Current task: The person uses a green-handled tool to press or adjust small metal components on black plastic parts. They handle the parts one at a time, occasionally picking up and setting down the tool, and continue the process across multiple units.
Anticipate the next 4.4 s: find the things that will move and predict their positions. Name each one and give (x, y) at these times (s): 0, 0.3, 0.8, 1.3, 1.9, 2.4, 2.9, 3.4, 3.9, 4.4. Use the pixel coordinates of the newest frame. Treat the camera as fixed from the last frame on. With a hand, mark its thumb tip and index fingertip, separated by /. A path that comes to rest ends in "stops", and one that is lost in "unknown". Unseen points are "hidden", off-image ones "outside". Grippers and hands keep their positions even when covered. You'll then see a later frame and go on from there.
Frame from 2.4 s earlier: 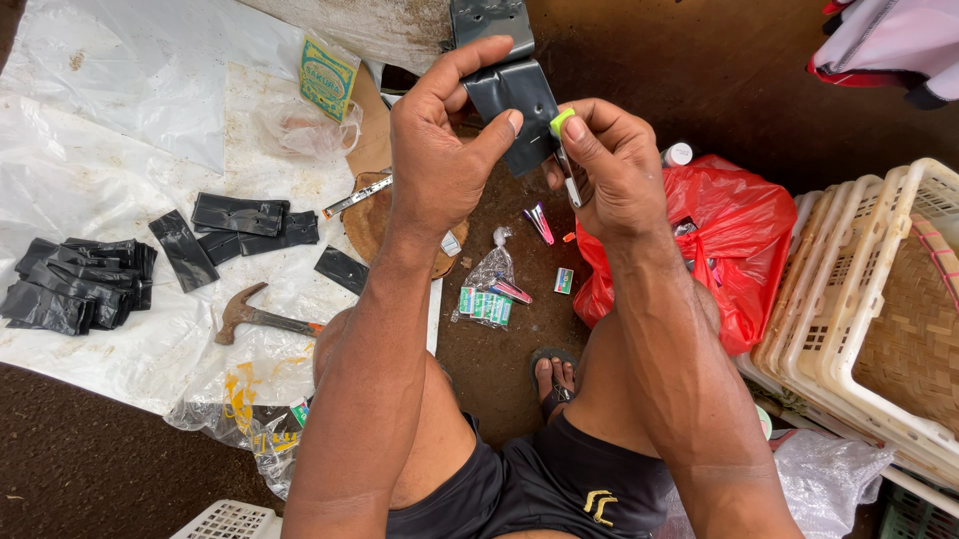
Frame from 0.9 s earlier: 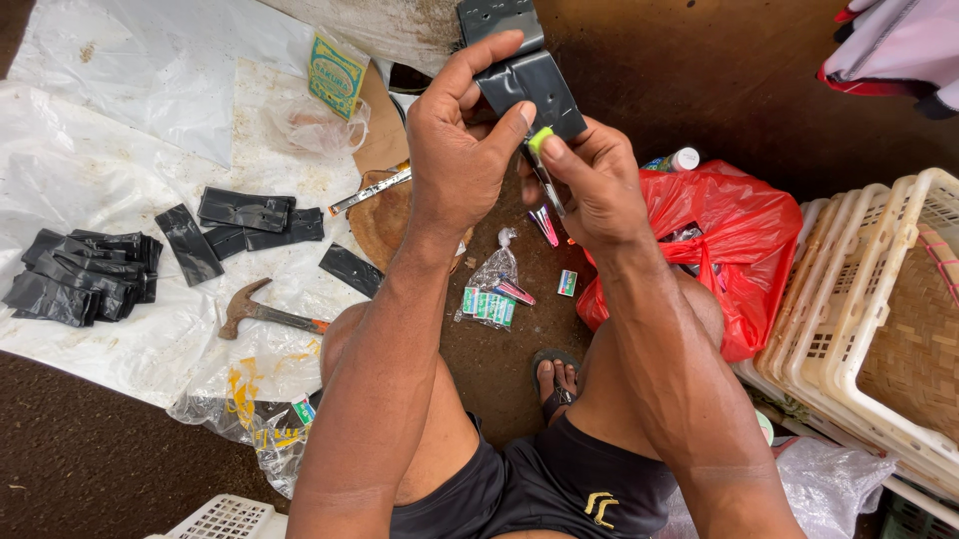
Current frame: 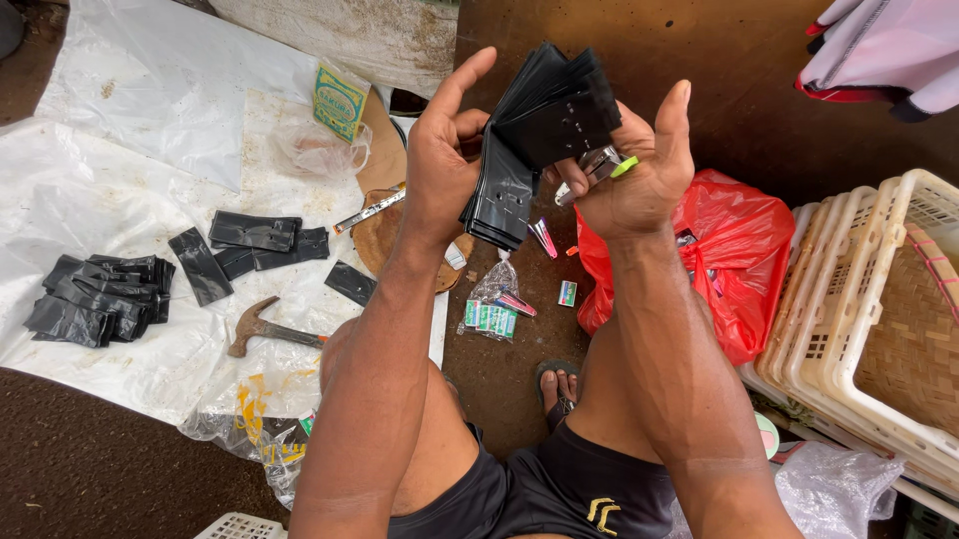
small green-handled stapler: (598, 169) (594, 178) (608, 145) (565, 151) (422, 231) hidden hidden hidden hidden (436, 47)
bundle of black plastic bags: (532, 142) (526, 150) (562, 141) (510, 112) (386, 249) (82, 332) (103, 295) stops
bundle of black plastic bags: (199, 266) (199, 266) (199, 266) (199, 266) (199, 266) (199, 266) (199, 266) (216, 265) (291, 195) (389, 84)
left hand: (526, 139)/(488, 51) (532, 144)/(503, 63) (532, 144)/(526, 166) (514, 124)/(481, 116) (596, 167)/(587, 178) (548, 181)/(543, 184) (489, 206)/(485, 199) (366, 196)/(358, 178) (166, 106)/(139, 82) (357, 69)/(340, 55)
right hand: (683, 96)/(571, 118) (602, 134)/(573, 133) (581, 120)/(589, 111) (537, 137)/(548, 140) (403, 246)/(401, 236) (160, 253)/(168, 254) (230, 291)/(214, 275) (232, 282)/(216, 272) (278, 148)/(276, 158) (404, 6)/(381, 15)

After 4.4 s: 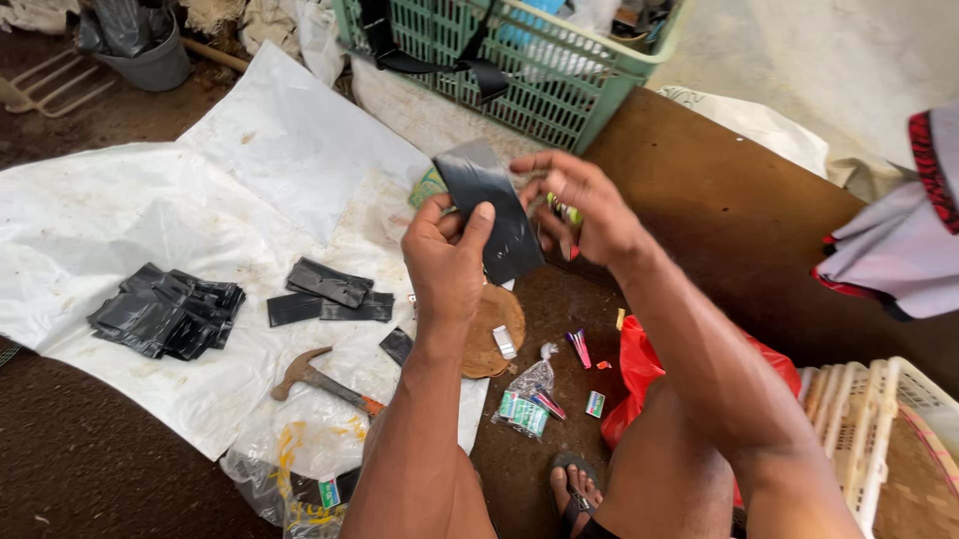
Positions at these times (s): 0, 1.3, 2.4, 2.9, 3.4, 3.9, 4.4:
small green-handled stapler: (559, 210) (662, 280) (677, 290) (668, 293) (670, 287) (665, 291) (678, 266)
bundle of black plastic bags: (489, 210) (558, 227) (585, 237) (593, 234) (595, 228) (597, 239) (601, 251)
left hand: (490, 206)/(476, 190) (594, 245)/(598, 217) (617, 300)/(618, 217) (611, 278)/(619, 222) (607, 282)/(621, 216) (615, 288)/(617, 223) (615, 291)/(627, 223)
right hand: (547, 180)/(521, 176) (612, 286)/(621, 254) (624, 289)/(632, 265) (615, 306)/(635, 267) (615, 288)/(632, 263) (620, 278)/(639, 271) (633, 254)/(649, 256)

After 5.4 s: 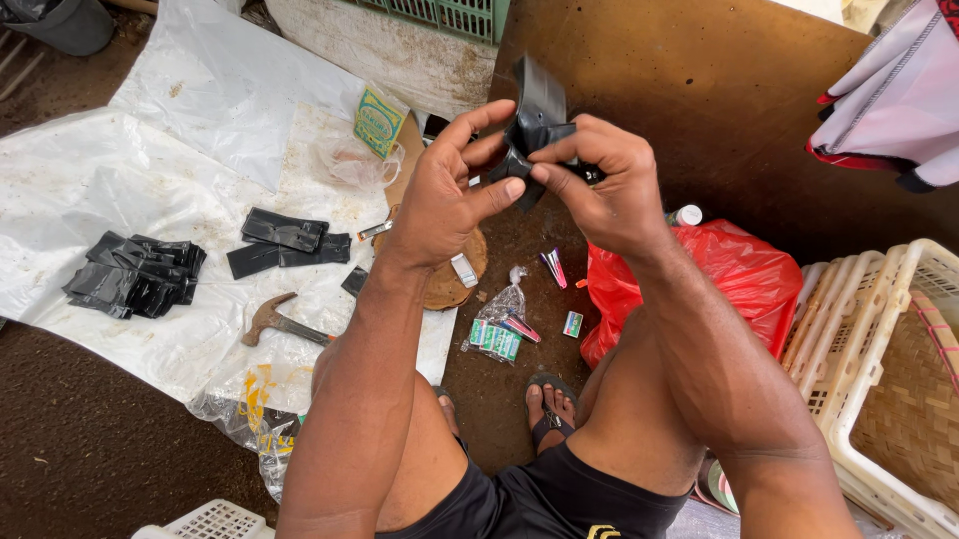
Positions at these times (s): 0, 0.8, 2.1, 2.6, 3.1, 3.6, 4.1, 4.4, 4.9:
small green-handled stapler: (587, 171) (590, 151) (588, 155) (591, 157) (588, 160) (586, 163) (581, 171) (581, 174) (582, 179)
bundle of black plastic bags: (530, 135) (533, 149) (534, 151) (537, 149) (550, 148) (540, 148) (544, 145) stops
left hand: (525, 189)/(511, 107) (513, 159)/(516, 154) (512, 153)/(522, 148) (526, 156)/(520, 155) (511, 157)/(498, 133) (522, 159)/(505, 138) (520, 155)/(510, 136) (526, 158)/(524, 146) (521, 156)/(508, 134)
right hand: (537, 171)/(543, 158) (542, 149)/(550, 143) (531, 148)/(543, 142) (538, 150)/(550, 149) (571, 126)/(586, 85) (531, 166)/(546, 157) (523, 185)/(547, 155) (549, 144)/(564, 149) (578, 138)/(564, 133)

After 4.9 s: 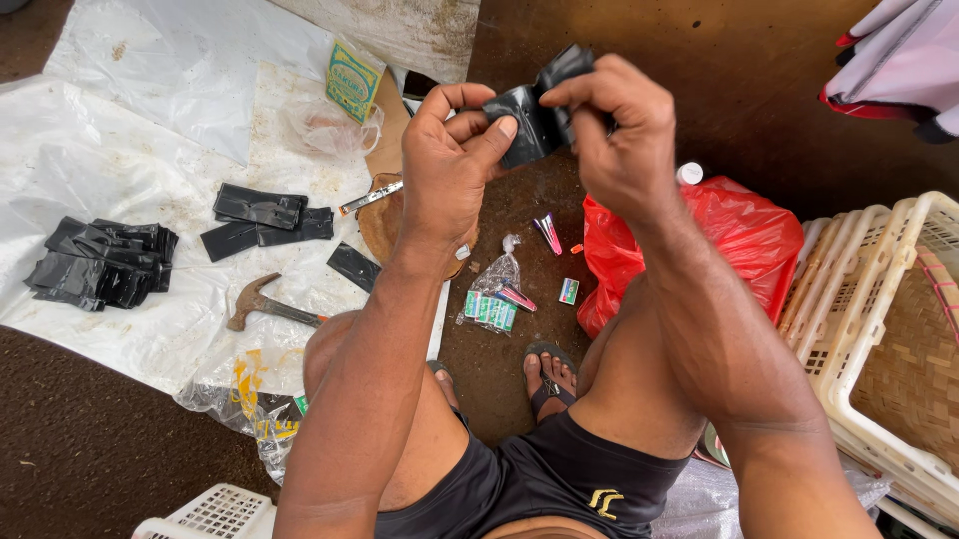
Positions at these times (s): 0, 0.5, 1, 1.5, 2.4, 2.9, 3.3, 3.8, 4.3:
small green-handled stapler: (576, 144) (577, 150) hidden hidden (572, 138) (575, 164) (578, 165) stops
left hand: (508, 121)/(493, 96) (515, 122)/(516, 113) (511, 120)/(519, 117) (501, 115)/(512, 117) (511, 117)/(514, 105) (512, 118)/(521, 113) (506, 115)/(516, 120) (517, 119)/(521, 113) (517, 120)/(529, 115)
right hand: (571, 98)/(556, 93) (544, 105)/(545, 115) (537, 116)/(546, 116) (567, 93)/(576, 59) (513, 158)/(539, 112) (537, 112)/(551, 117) (559, 107)/(550, 97) (546, 106)/(548, 113) (547, 110)/(561, 117)

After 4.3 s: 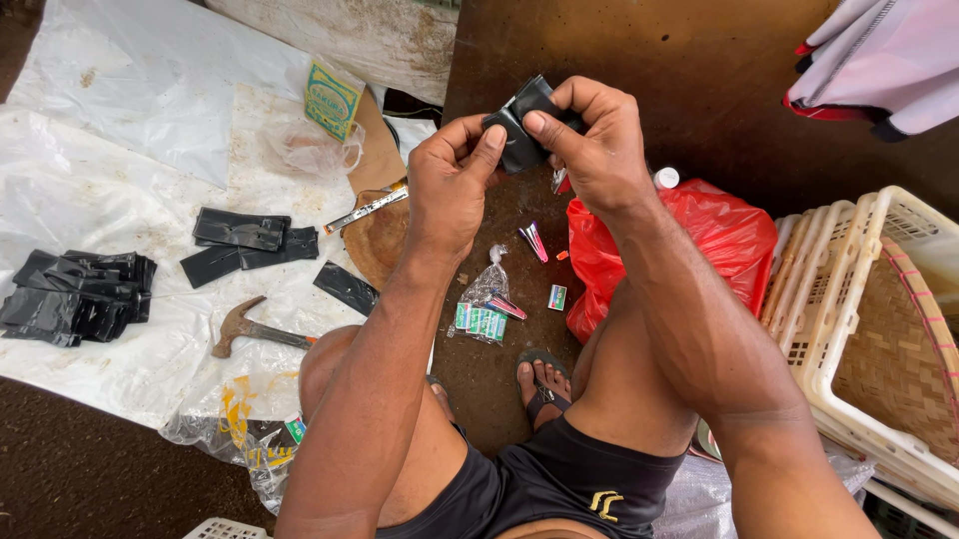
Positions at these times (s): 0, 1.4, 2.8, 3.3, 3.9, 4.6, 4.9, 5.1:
small green-handled stapler: (562, 175) hidden hidden hidden (560, 173) (557, 169) (564, 144) (568, 130)
right hand: (528, 117)/(542, 123) (525, 121)/(543, 126) (515, 121)/(529, 120) (543, 98)/(536, 94) (534, 107)/(533, 123) (531, 96)/(547, 113) (536, 106)/(532, 98) (514, 134)/(530, 125)

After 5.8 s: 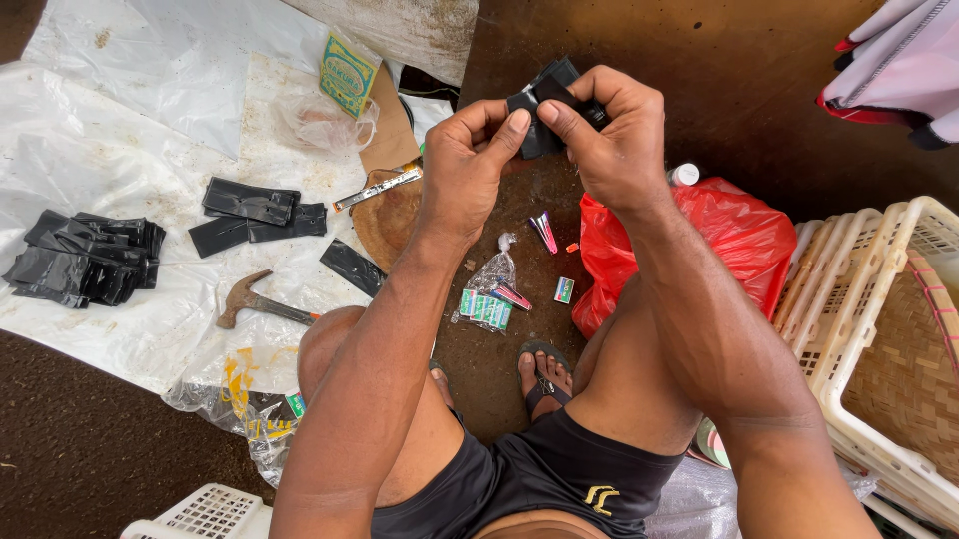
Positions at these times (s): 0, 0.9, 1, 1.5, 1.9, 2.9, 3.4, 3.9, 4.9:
left hand: (523, 115)/(532, 113) (513, 117)/(521, 111) (512, 116)/(521, 109) (505, 109)/(517, 104) (511, 111)/(514, 112) (498, 112)/(508, 110) (506, 116)/(514, 118) (514, 116)/(520, 114) (513, 116)/(523, 112)
right hand: (544, 104)/(562, 114) (548, 105)/(548, 114) (550, 102)/(546, 109) (554, 85)/(562, 95) (537, 117)/(541, 111) (570, 80)/(579, 71) (539, 114)/(544, 119) (522, 122)/(545, 109) (547, 98)/(548, 111)

